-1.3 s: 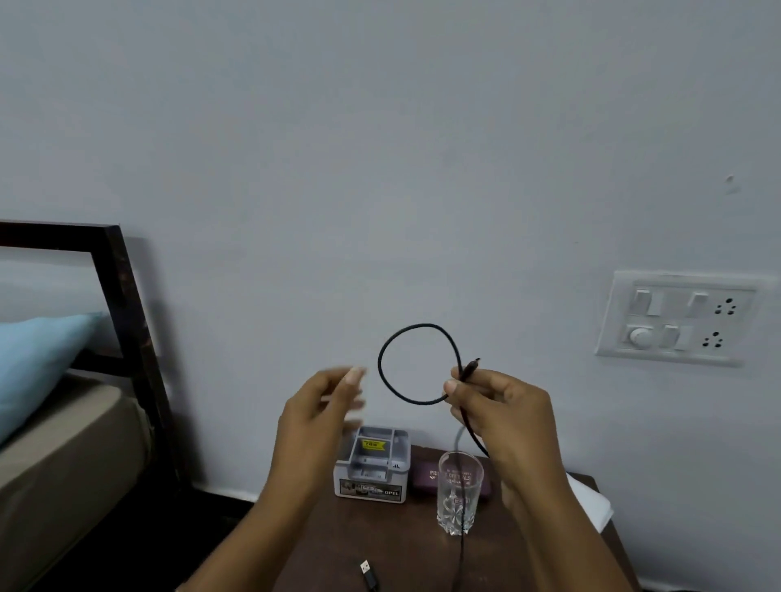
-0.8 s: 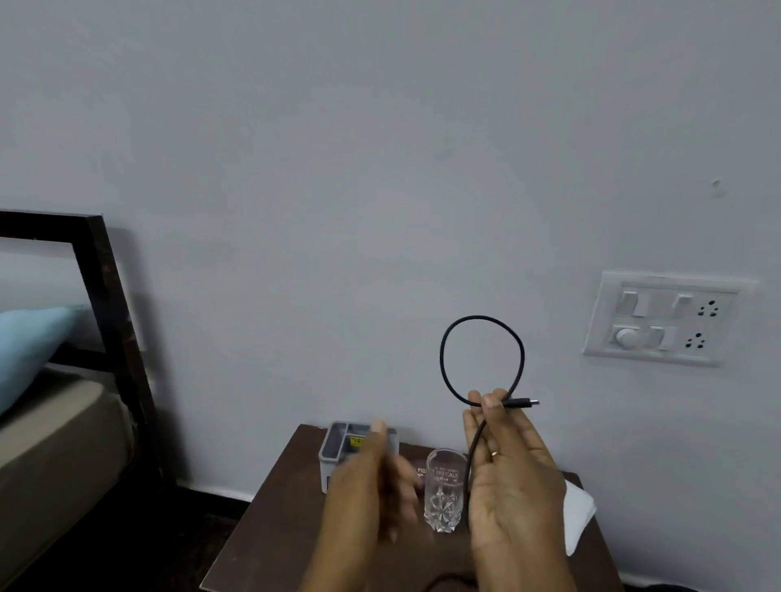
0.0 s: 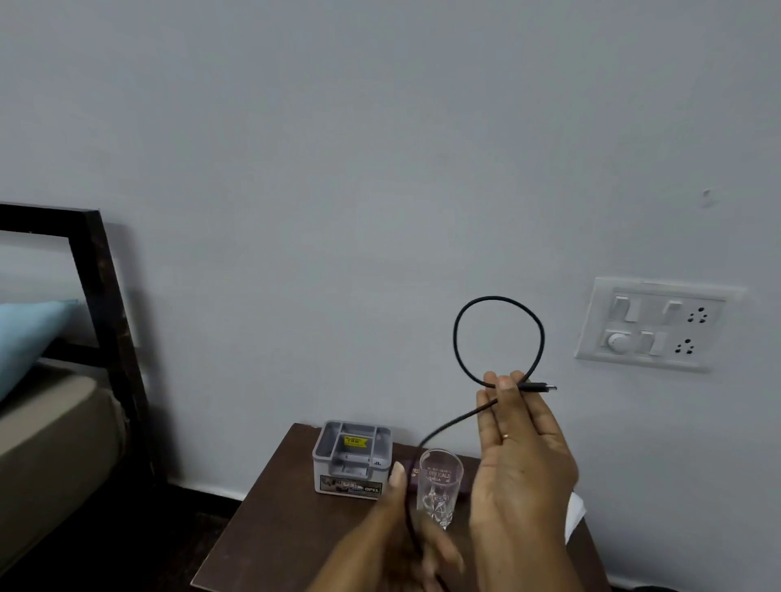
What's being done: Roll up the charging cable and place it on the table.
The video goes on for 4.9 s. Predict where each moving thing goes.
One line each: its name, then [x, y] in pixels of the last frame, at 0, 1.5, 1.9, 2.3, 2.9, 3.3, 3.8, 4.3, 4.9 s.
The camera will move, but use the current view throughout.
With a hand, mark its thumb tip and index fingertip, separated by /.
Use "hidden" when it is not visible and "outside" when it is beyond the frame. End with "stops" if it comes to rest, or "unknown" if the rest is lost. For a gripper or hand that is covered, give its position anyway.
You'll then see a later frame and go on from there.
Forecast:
black charging cable: [494, 366] [404, 400] [444, 373] [439, 387] [423, 415] [408, 424] [397, 432] [404, 430] [421, 423]
left hand: [422, 472]/[442, 586] [396, 363]/[435, 339] [403, 378]/[416, 419] [396, 383]/[421, 384] [410, 367]/[424, 391] [412, 374]/[430, 405] [404, 368]/[408, 401] [400, 382]/[421, 399] [412, 374]/[412, 362]
right hand: [503, 382]/[507, 373] [422, 406]/[418, 396] [451, 383]/[448, 382] [455, 398]/[445, 387] [452, 414]/[434, 407] [436, 417]/[437, 362] [412, 431]/[420, 424] [425, 433]/[440, 411] [445, 422]/[432, 420]

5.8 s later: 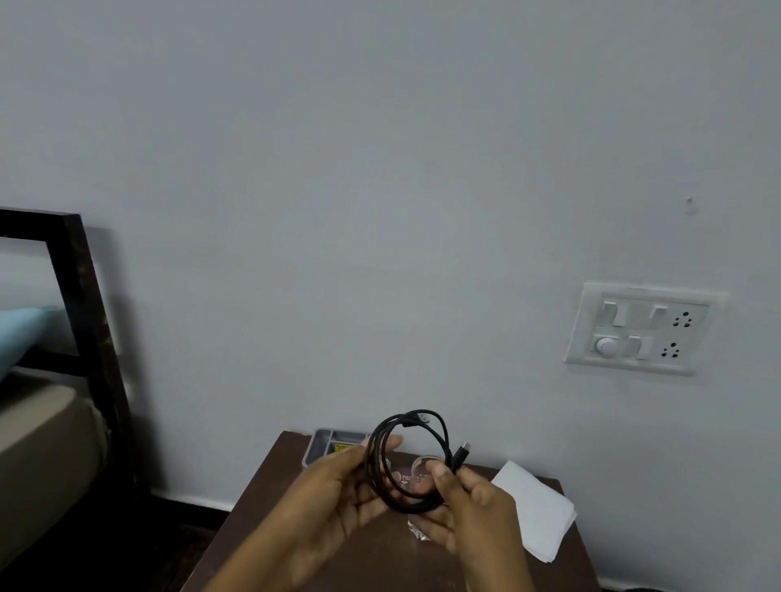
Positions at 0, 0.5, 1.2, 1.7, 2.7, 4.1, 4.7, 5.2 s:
black charging cable: [410, 463] [400, 464] [409, 485] [396, 446] [408, 472] [427, 470] [428, 459] [433, 473]
left hand: [373, 442]/[406, 442] [361, 436]/[377, 449] [379, 450]/[398, 476] [355, 421]/[367, 434] [399, 449]/[423, 446] [397, 431]/[416, 442] [369, 437]/[387, 442] [386, 465]/[399, 467]
right hand: [431, 466]/[416, 467] [426, 453]/[406, 456] [439, 441]/[430, 443] [444, 472]/[447, 470] [408, 456]/[396, 437] [457, 473]/[453, 437] [459, 462]/[452, 437] [462, 450]/[462, 432]

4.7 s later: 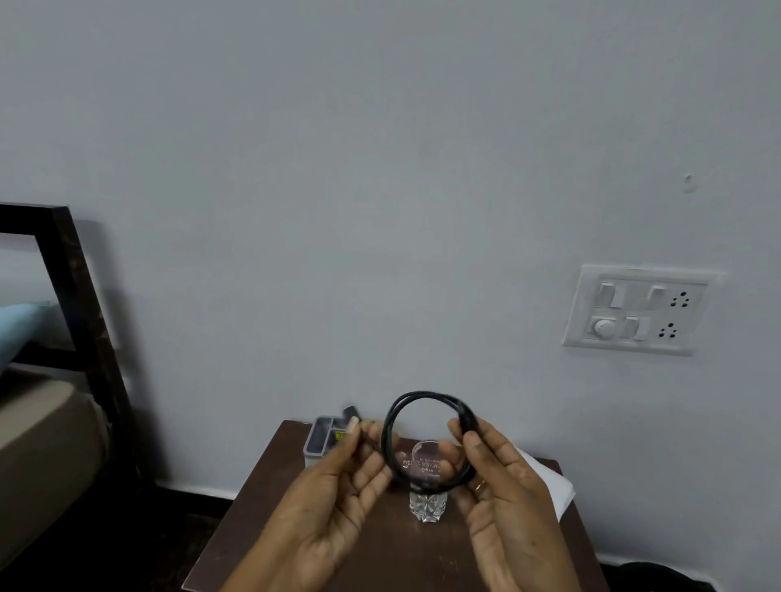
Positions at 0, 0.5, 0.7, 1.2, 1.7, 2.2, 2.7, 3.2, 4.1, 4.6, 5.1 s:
black charging cable: [427, 442] [432, 456] [438, 455] [439, 458] [427, 454] [433, 441] [422, 453] [424, 441] [365, 527] [318, 528] [309, 543]
left hand: [368, 422]/[386, 427] [385, 449]/[398, 450] [405, 447]/[427, 438] [420, 457]/[419, 450] [402, 426]/[400, 438] [409, 426]/[404, 404] [401, 434]/[410, 434] [391, 420]/[400, 411] [340, 539]/[353, 515] [291, 546]/[296, 518] [289, 557]/[281, 520]
right hand: [458, 444]/[451, 420] [461, 432]/[461, 415] [464, 429]/[466, 412] [465, 435]/[466, 416] [455, 438]/[459, 426] [478, 465]/[468, 411] [444, 450]/[446, 418] [452, 441]/[459, 422] [389, 542]/[380, 523] [335, 554]/[340, 539] [334, 557]/[333, 538]

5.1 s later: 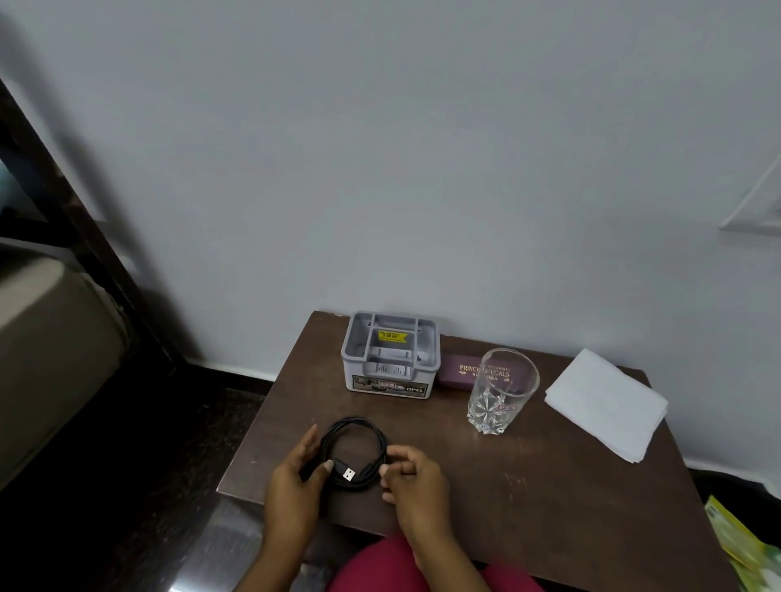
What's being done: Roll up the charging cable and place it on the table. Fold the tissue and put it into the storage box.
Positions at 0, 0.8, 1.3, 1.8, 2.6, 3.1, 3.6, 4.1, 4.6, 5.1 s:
grey plastic storage box: [392, 355] [386, 351] [461, 463] [576, 496] [543, 496] stops
clear drinking glass: [502, 391] [502, 391] [502, 391] [502, 391] [501, 388] [421, 358] [368, 322] stops
maroon glasses case: [481, 373] [481, 373] [481, 373] [481, 373] [481, 373] [481, 373] [481, 373] [481, 373] [483, 374] [390, 374]
left hand: [332, 468]/[320, 427] [351, 398]/[354, 343] [393, 520]/[416, 469] [534, 562]/[517, 496] [512, 408]/[484, 349] [432, 364]/[416, 317] [365, 325]/[362, 291] [345, 306]/[328, 289] [445, 366]/[437, 356] [349, 373]/[365, 357]
right hand: [384, 471]/[381, 450] [397, 409]/[430, 365] [503, 544]/[519, 478] [529, 537]/[541, 501] [499, 395]/[506, 363] [436, 332]/[439, 323] [395, 307]/[385, 313] [444, 305]/[443, 297] [533, 374]/[527, 376] [432, 370]/[432, 373]

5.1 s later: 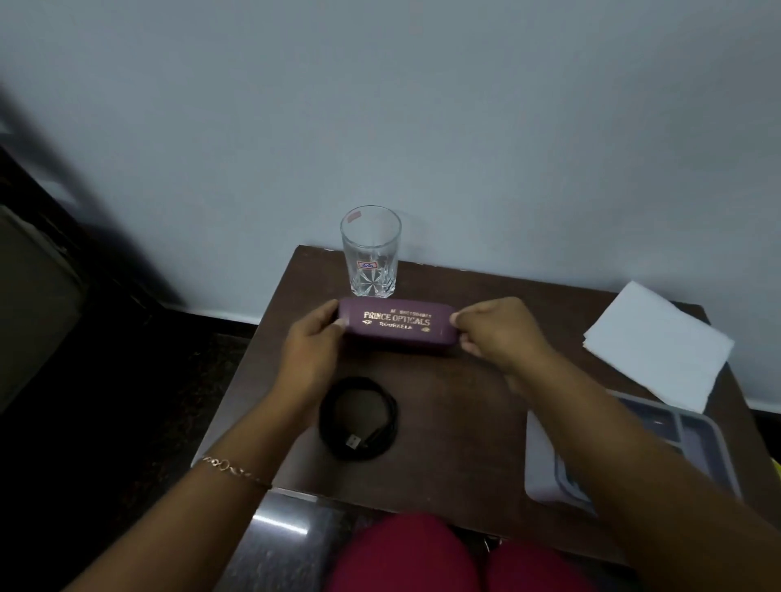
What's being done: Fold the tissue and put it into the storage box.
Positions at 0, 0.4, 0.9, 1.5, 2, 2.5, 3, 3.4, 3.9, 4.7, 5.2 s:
black charging cable: [359, 417] [359, 417] [352, 417] [337, 407] stops
grey plastic storage box: [616, 456] [616, 456] [616, 456] [616, 456] [584, 385] [519, 313] stops
maroon glasses case: [397, 322] [361, 329] stops
stack of white tissues: [659, 344] [659, 344] [659, 344] [659, 344] [659, 344] [659, 344] [688, 354] [703, 426] [578, 473] [550, 473] [591, 496]
left hand: [343, 323]/[364, 302] [314, 330]/[308, 304] [323, 425]/[320, 395] [500, 443]/[491, 397] [522, 382]/[550, 358] [473, 295]/[467, 280] [643, 356]/[611, 317] [661, 416]/[641, 410] [499, 465]/[492, 444] [453, 362]/[452, 367] [457, 358]/[463, 368]
right hand: [449, 316]/[449, 319] [416, 331]/[419, 330] [382, 431]/[385, 404] [780, 470]/outside [666, 415]/[649, 380] [596, 322]/[581, 312] [683, 395]/[708, 390] [693, 475]/[718, 460] [560, 505]/[587, 493] [528, 479]/[552, 460] [527, 479]/[551, 460]

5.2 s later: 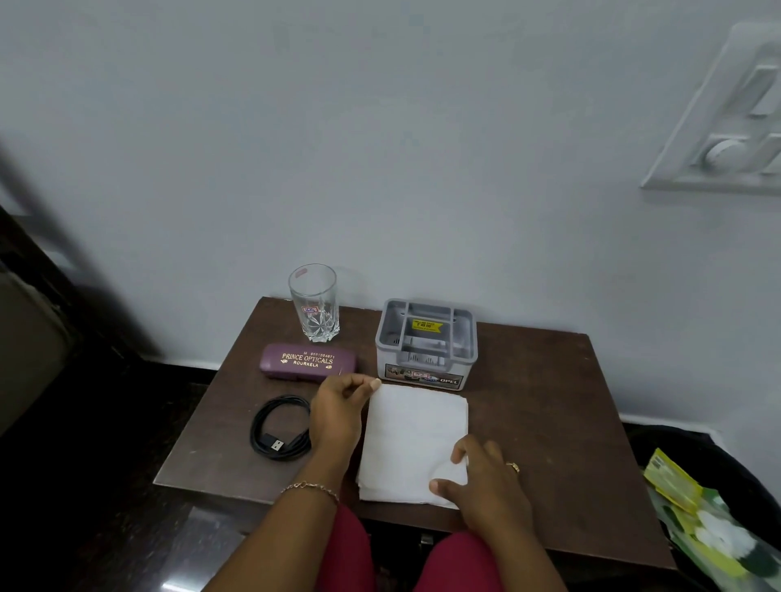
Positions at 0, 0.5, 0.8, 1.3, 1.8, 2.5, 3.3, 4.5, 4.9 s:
stack of white tissues: [415, 444] [416, 479] stops
white tissue: hidden hidden [415, 444] [417, 434] [431, 437] [422, 443] [418, 396] [430, 272] [432, 284]
left hand: [378, 380]/[380, 386] [384, 394]/[386, 401] [390, 400]/[392, 407] [401, 413]/[406, 405] [410, 437]/[411, 419] [348, 387]/[381, 386] [392, 395]/[417, 387] [426, 259]/[431, 256] [431, 271]/[435, 267]
right hand: [433, 476]/[453, 459] [453, 436]/[465, 406] [452, 422]/[453, 405] [448, 420]/[451, 402] [461, 427]/[452, 418] [476, 434]/[466, 440] [430, 398]/[448, 354] [417, 303]/[435, 294] [418, 288]/[429, 284]

